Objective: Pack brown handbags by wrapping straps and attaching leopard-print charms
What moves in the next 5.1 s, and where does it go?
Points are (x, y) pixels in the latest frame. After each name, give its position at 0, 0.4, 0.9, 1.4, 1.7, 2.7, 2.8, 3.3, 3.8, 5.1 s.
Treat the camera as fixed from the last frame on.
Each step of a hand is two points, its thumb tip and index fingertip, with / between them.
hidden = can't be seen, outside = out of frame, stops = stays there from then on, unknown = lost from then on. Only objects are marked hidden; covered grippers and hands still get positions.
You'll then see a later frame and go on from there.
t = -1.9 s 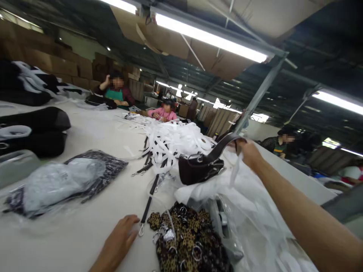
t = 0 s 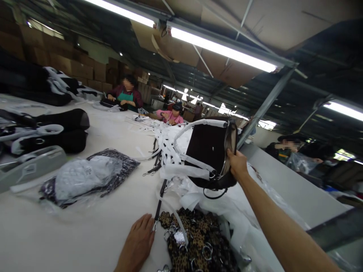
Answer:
dark brown handbag with white-wrapped straps: (210, 153) (202, 148) outside outside outside outside outside outside outside outside
left hand: (150, 231)/(155, 220) (149, 230)/(152, 219) (107, 256)/(99, 262) outside outside outside outside outside outside outside
right hand: (227, 149)/(226, 150) (224, 140)/(226, 141) (143, 218)/(144, 230) (136, 269)/outside outside outside outside outside outside outside/(176, 266)

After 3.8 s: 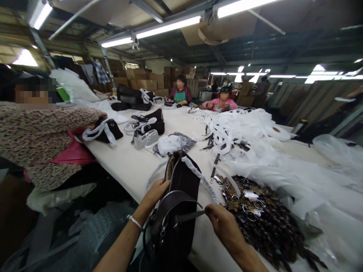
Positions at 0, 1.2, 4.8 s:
dark brown handbag with white-wrapped straps: (176, 208) (199, 194) (178, 160)
left hand: (173, 180)/(171, 185) (203, 214)/(206, 212) unknown
right hand: (209, 212)/(205, 213) (228, 196)/(228, 189) (200, 142)/(200, 147)

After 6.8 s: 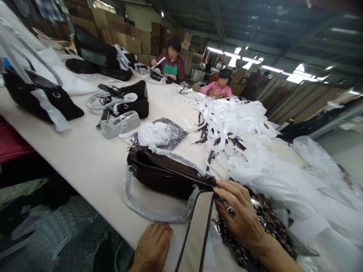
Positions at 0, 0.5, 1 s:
right hand: (222, 203)/(215, 193) (215, 193)/(211, 191) (217, 172)/(220, 178)

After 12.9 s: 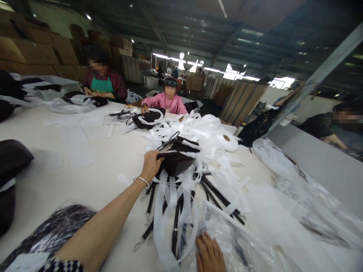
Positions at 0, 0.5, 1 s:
dark brown handbag with white-wrapped straps: (178, 156) (177, 190) (174, 258)

